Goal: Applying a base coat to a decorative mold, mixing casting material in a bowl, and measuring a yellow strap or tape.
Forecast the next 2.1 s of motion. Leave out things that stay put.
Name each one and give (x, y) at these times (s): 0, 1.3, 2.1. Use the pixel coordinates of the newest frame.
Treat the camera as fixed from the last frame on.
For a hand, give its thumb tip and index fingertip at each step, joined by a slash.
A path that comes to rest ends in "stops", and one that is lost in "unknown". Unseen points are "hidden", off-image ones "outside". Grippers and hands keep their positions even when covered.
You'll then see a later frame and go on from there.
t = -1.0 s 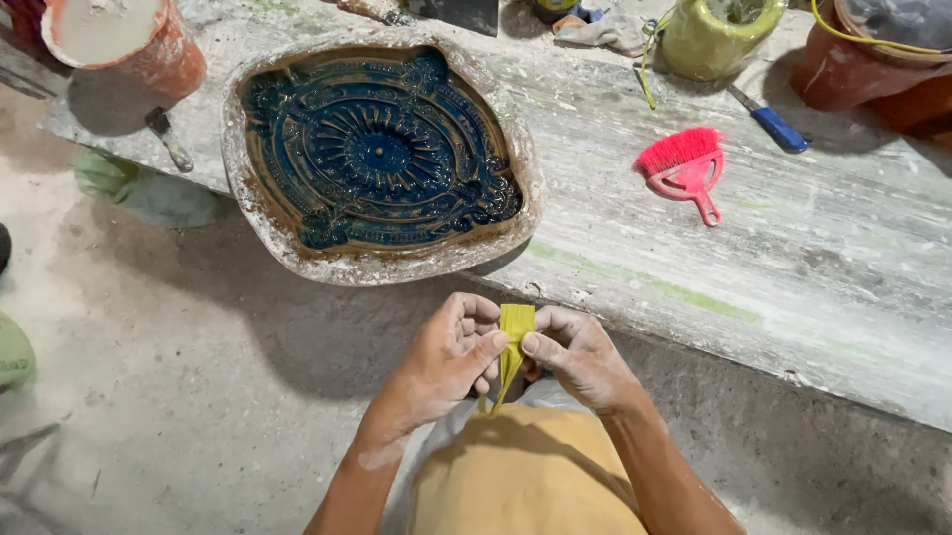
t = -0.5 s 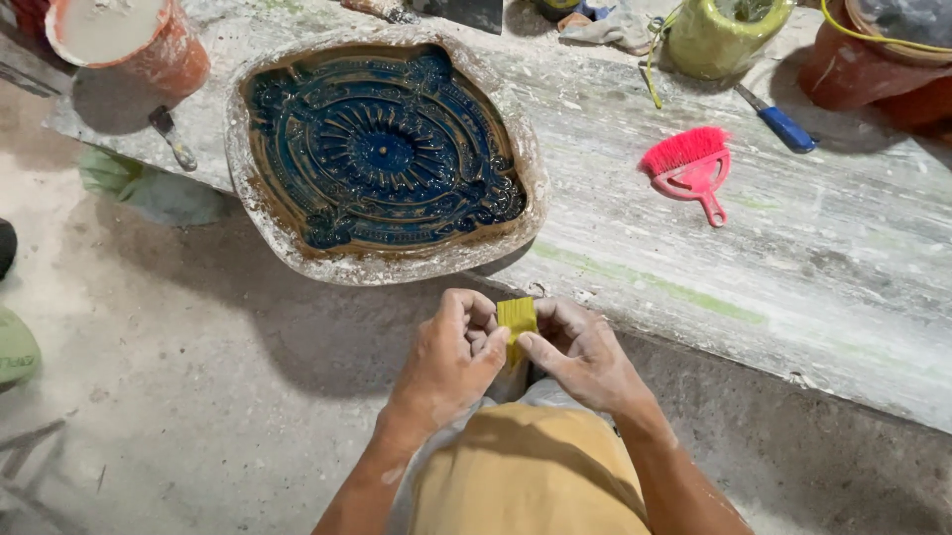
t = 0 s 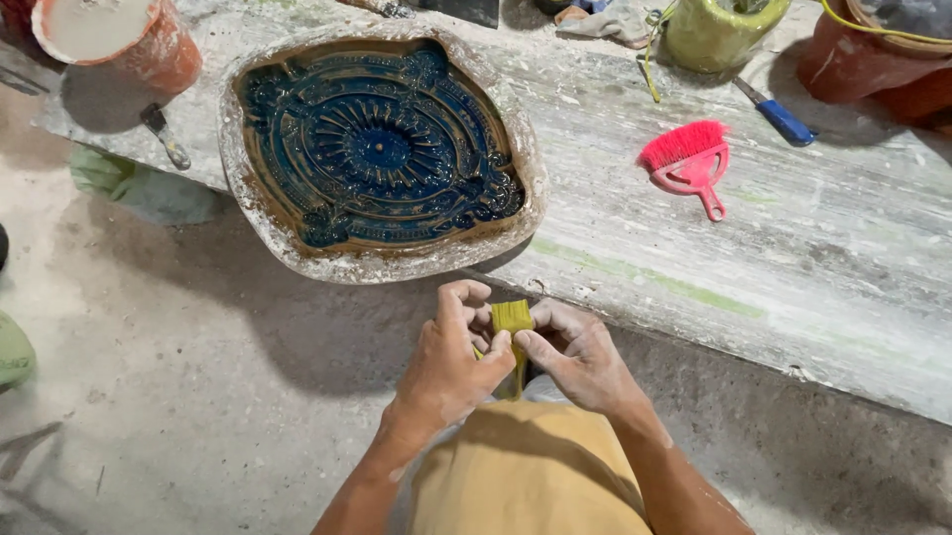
yellow plastic strap: (513, 324) (277, 363) (537, 308)
yellow plastic strap: hidden (671, 285) (723, 282)
left hand: (506, 337)/(479, 291) (81, 344)/(73, 346) (522, 328)/(505, 291)
right hand: (520, 338)/(518, 336) (751, 267)/(742, 266) (534, 326)/(522, 325)

